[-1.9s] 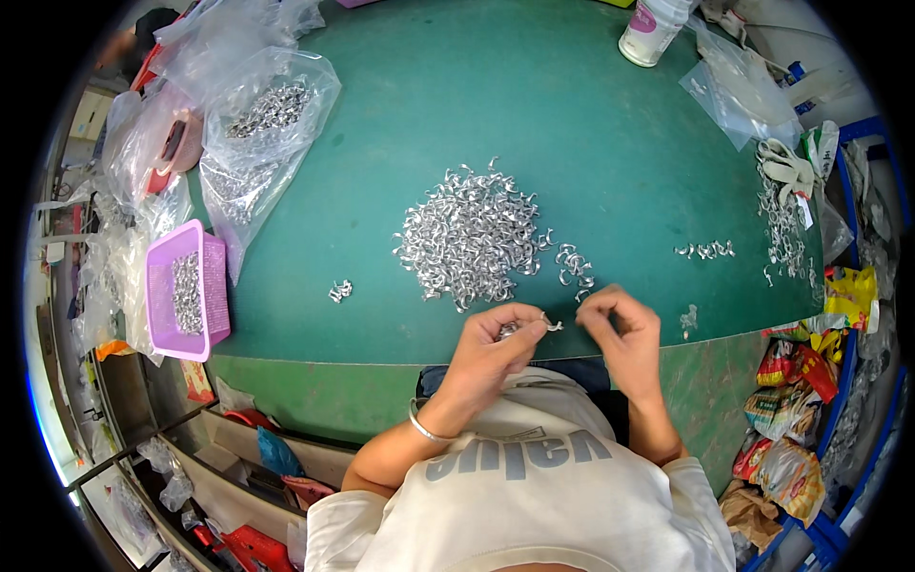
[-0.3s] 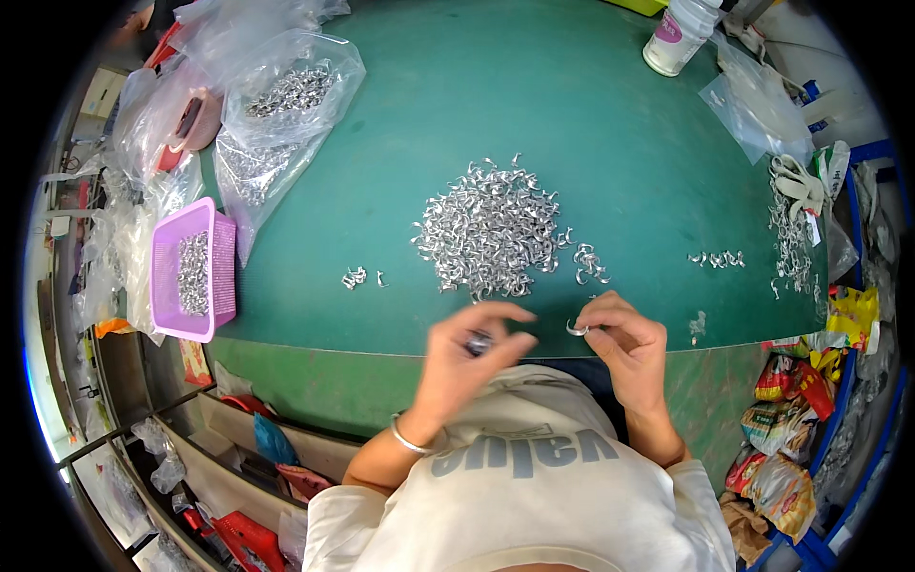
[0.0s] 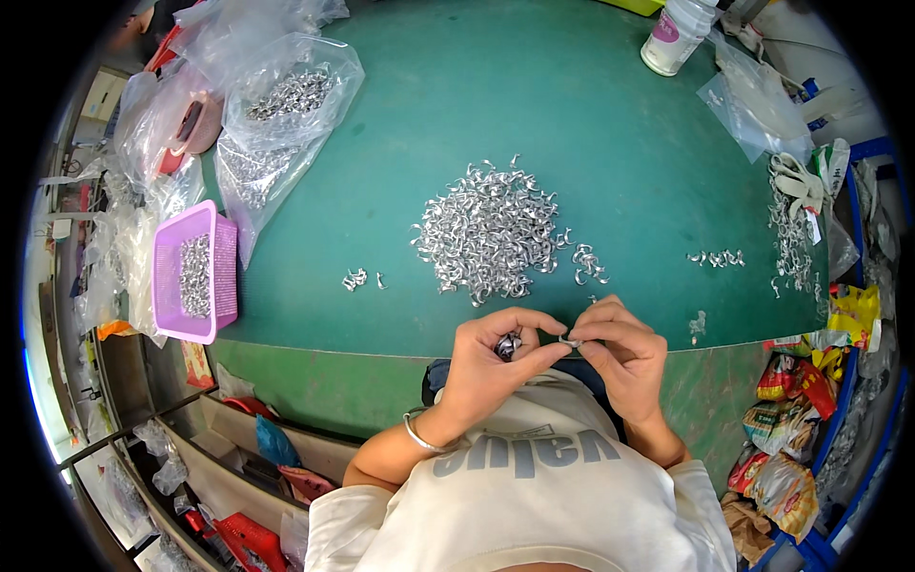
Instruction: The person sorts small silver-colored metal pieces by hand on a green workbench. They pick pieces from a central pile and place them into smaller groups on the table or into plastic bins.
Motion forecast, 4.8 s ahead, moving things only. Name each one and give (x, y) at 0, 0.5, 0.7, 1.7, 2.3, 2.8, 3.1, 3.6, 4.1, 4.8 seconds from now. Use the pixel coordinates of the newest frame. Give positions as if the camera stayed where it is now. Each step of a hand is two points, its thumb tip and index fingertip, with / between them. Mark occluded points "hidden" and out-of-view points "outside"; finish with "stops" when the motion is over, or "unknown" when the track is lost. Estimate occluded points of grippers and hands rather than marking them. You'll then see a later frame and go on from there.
handful of silver metal pieces: (508, 346) (518, 352) (523, 352) (533, 327) (531, 342) (534, 315) (539, 316) (545, 340) (541, 316) (537, 322)
small curved silver piece: (568, 342) (550, 345) (540, 347) hidden hidden hidden hidden hidden hidden hidden
small curved silver piece: hidden (601, 280) (601, 280) (585, 322) (564, 331) hidden hidden hidden hidden hidden
small curved silver piece: hidden hidden hidden (597, 268) (597, 268) (599, 280) (585, 307) (578, 328) hidden hidden
small curved silver piece: hidden hidden hidden hidden hidden hidden (592, 268) (592, 268) (594, 275) (587, 321)
left hand: (560, 349)/(557, 335) (541, 330)/(538, 346) (537, 334)/(539, 346) (572, 327)/(573, 322) (556, 317)/(552, 328) (555, 313)/(566, 311) (574, 317)/(577, 306) (566, 317)/(570, 329) (567, 315)/(578, 307) (571, 319)/(572, 315)
right hand: (575, 346)/(573, 332) (597, 314)/(597, 301) (603, 289)/(616, 278) (585, 327)/(585, 315) (592, 306)/(588, 298) (606, 292)/(607, 282) (592, 317)/(593, 304) (589, 315)/(593, 305) (600, 289)/(605, 279) (588, 325)/(587, 315)

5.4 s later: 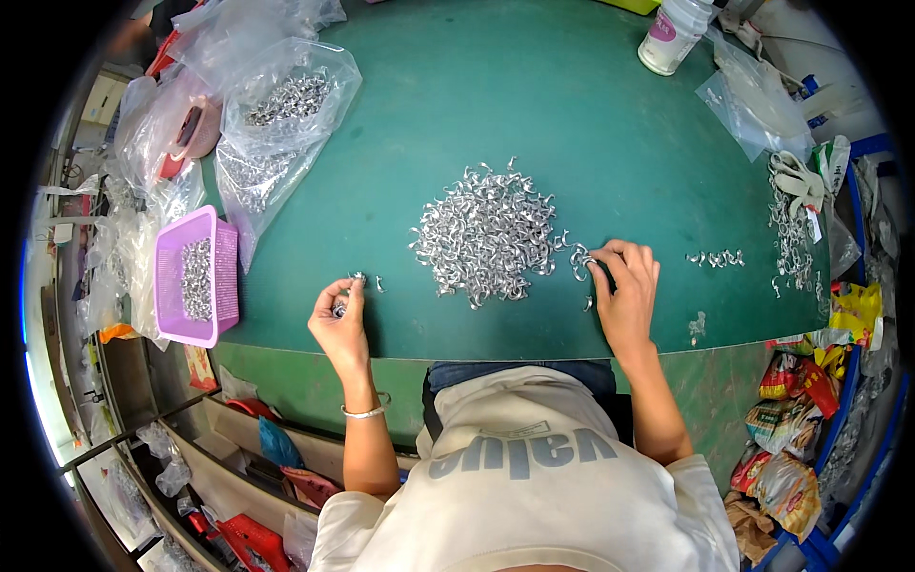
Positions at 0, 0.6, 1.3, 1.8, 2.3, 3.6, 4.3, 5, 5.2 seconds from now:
handful of silver metal pieces: (339, 306) (496, 315) (518, 319) (518, 331) (524, 351) (516, 331) (517, 335) stops
small curved silver piece: (588, 259) (577, 291) (561, 320) (566, 335) (539, 348) hidden hidden hidden hidden
left hand: (358, 283)/(355, 283) (524, 305)/(537, 305) (547, 317)/(554, 313) (550, 332)/(553, 327) (539, 338)/(545, 340) (559, 332)/(559, 323) (558, 337)/(561, 326) (560, 343)/(562, 335) (558, 342)/(560, 335)
right hand: (596, 266)/(599, 254) (583, 292)/(581, 282) (568, 327)/(567, 314) (572, 337)/(576, 331) (577, 323)/(583, 314) (580, 318)/(561, 326) (567, 341)/(575, 330) (569, 349)/(579, 337) (567, 349)/(579, 338)

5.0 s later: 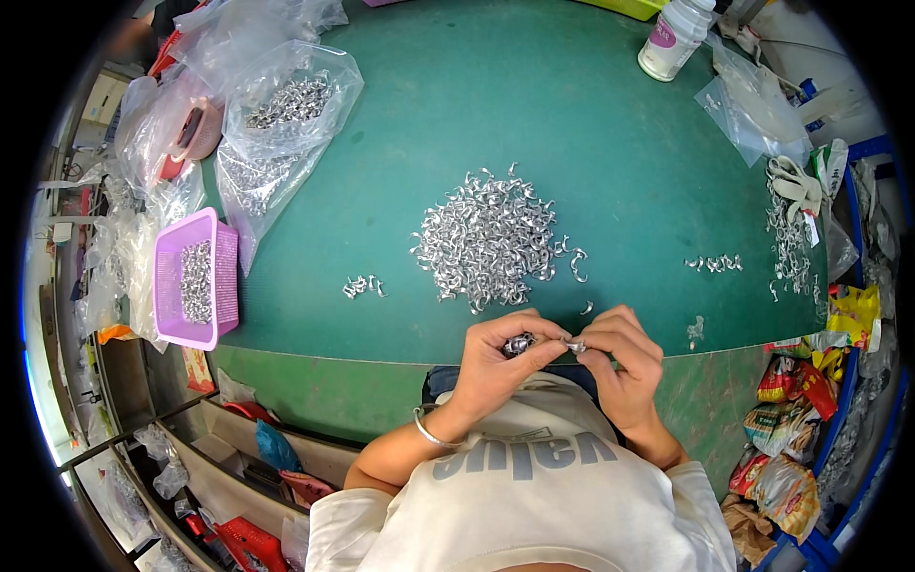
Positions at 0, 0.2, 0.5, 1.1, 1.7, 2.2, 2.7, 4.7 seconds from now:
handful of silver metal pieces: (518, 345) (517, 345) (516, 344) (513, 345) (511, 347) (461, 333) (367, 319) (503, 335)
small curved silver piece: (573, 346) (573, 345) (573, 345) (568, 343) (565, 343) (503, 319) (375, 289) (377, 286)
small curved silver piece: hidden hidden hidden hidden hidden (580, 279) (580, 282) (541, 330)
left hand: (560, 347)/(562, 340) (559, 347)/(561, 340) (557, 344)/(561, 336) (556, 340)/(562, 330) (554, 342)/(559, 329) (491, 318)/(495, 307) (388, 296)/(385, 285) (536, 329)/(542, 325)
right hand: (570, 354)/(580, 342) (567, 354)/(580, 342) (567, 352)/(578, 341) (562, 356)/(576, 338) (562, 355)/(572, 335) (576, 325)/(581, 306) (588, 291)/(591, 285) (580, 278)/(582, 267)

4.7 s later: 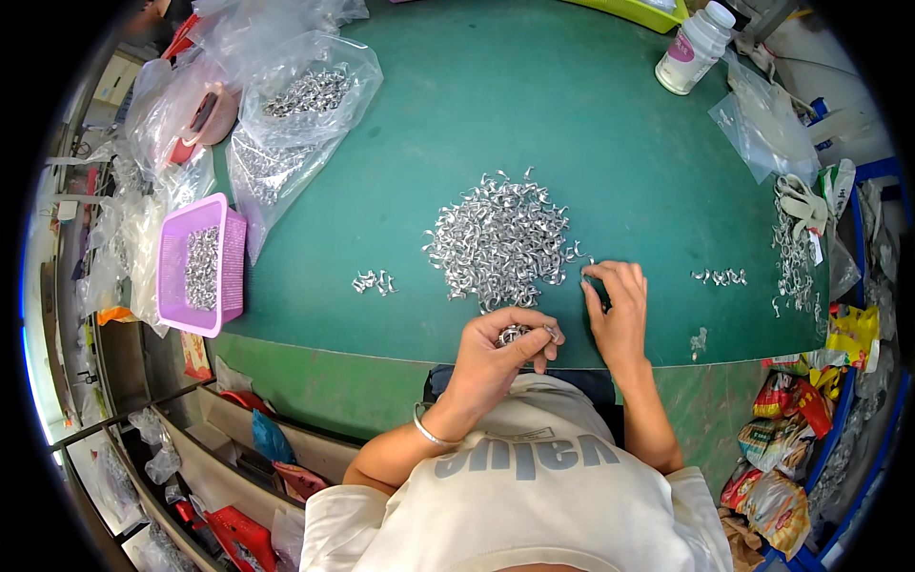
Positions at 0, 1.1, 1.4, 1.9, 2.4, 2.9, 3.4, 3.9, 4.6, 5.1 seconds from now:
handful of silver metal pieces: (512, 336) (402, 314) (508, 339) (504, 348) (512, 353) (518, 347) (513, 337) (510, 335) (515, 330) (517, 316)
small curved silver piece: (588, 279) (583, 293) (560, 320) (559, 336) (531, 344) hidden hidden hidden hidden hidden
small curved silver piece: (592, 260) (592, 260) (592, 260) (592, 260) (592, 260) (583, 287) (559, 328) (565, 332) (559, 330) hidden
small curved silver piece: hidden (575, 247) (575, 247) (575, 247) (575, 247) (575, 247) (575, 247) (575, 247) (575, 247) (574, 280)
left hand: (545, 332)/(551, 329) (430, 293)/(434, 281) (553, 344)/(550, 319) (547, 342)/(550, 332) (523, 331)/(522, 342) (538, 313)/(553, 311) (557, 336)/(559, 322) (554, 333)/(551, 325) (542, 322)/(552, 329) (538, 309)/(549, 301)
right hand: (589, 284)/(592, 273) (588, 292)/(584, 282) (567, 319)/(564, 305) (563, 341)/(566, 324) (584, 298)/(588, 285) (584, 283)/(587, 274) (567, 324)/(563, 310) (564, 337)/(566, 325) (598, 270)/(599, 258) (581, 291)/(580, 272)

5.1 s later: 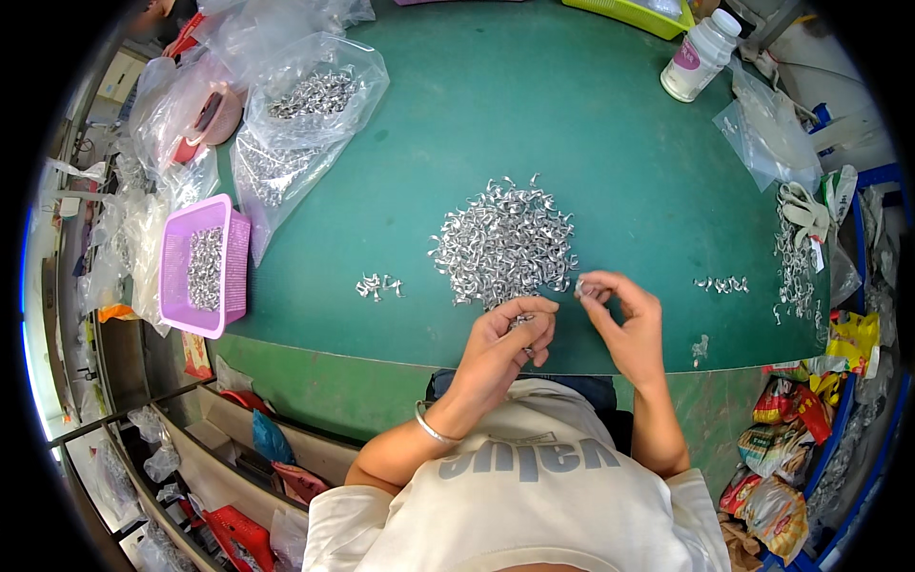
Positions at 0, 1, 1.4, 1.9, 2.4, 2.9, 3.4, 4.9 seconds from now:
handful of silver metal pieces: (522, 322) (526, 339) (529, 350) (524, 344) (537, 343) (526, 350) (522, 357) (456, 323)
small curved silver piece: (579, 287) (567, 338) (556, 334) hidden hidden hidden hidden hidden
small curved silver piece: hidden hidden hidden (603, 317) (580, 338) (578, 349) (576, 353) hidden
left hand: (543, 315)/(554, 307) (556, 338)/(564, 333) (539, 321)/(548, 336) (532, 328)/(538, 329) (569, 349)/(573, 336) (565, 354)/(567, 347) (567, 362)/(569, 351) (484, 305)/(497, 299)
right hand: (585, 298)/(585, 279) (570, 343)/(576, 333) (579, 334)/(583, 327) (607, 318)/(611, 305) (586, 337)/(590, 326) (581, 355)/(580, 339) (582, 361)/(588, 341) (604, 291)/(604, 282)

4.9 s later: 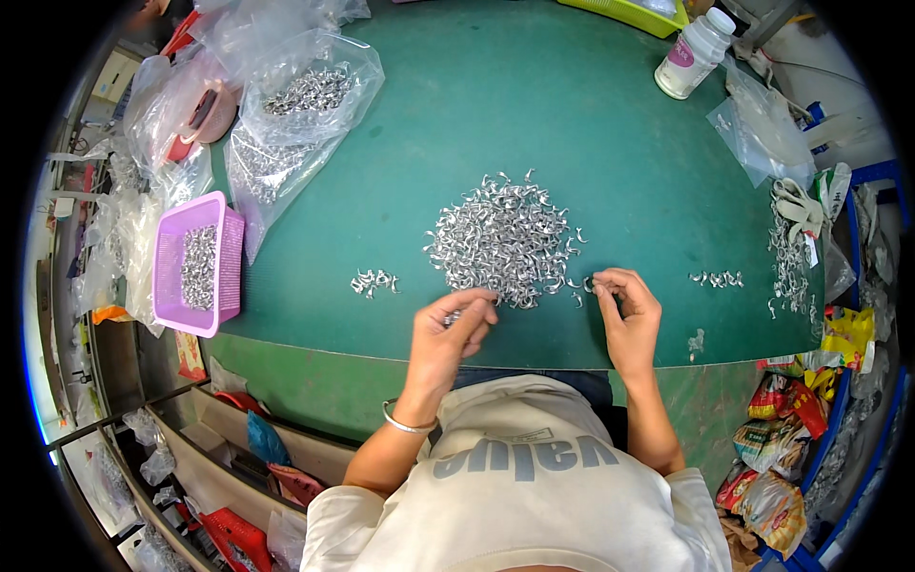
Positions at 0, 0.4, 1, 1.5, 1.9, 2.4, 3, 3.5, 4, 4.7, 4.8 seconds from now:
handful of silver metal pieces: (452, 319) (486, 326) (513, 335) (510, 344) (509, 349) (512, 349) (512, 349) (512, 349) (513, 349) (501, 340) (501, 341)
small curved silver piece: hidden (566, 284) (562, 324) (563, 329) (564, 334) (566, 336) (567, 336) (567, 338) (567, 336) (710, 280) (716, 281)
left hand: (481, 300)/(493, 294) (517, 306)/(531, 310) (545, 327)/(556, 325) (550, 340)/(553, 327) (550, 341)/(553, 328) (552, 344)/(556, 331) (552, 343)/(555, 332) (554, 345)/(558, 332) (553, 343)/(556, 329) (535, 333)/(538, 322) (536, 333)/(539, 323)
right hand: (600, 285)/(599, 276) (571, 292)/(579, 275) (562, 330)/(560, 319) (567, 337)/(566, 323) (569, 341)/(569, 330) (570, 340)/(571, 330) (569, 340)/(573, 329) (573, 339)/(574, 329) (575, 340)/(573, 331) (709, 289)/(711, 282) (713, 289)/(715, 283)

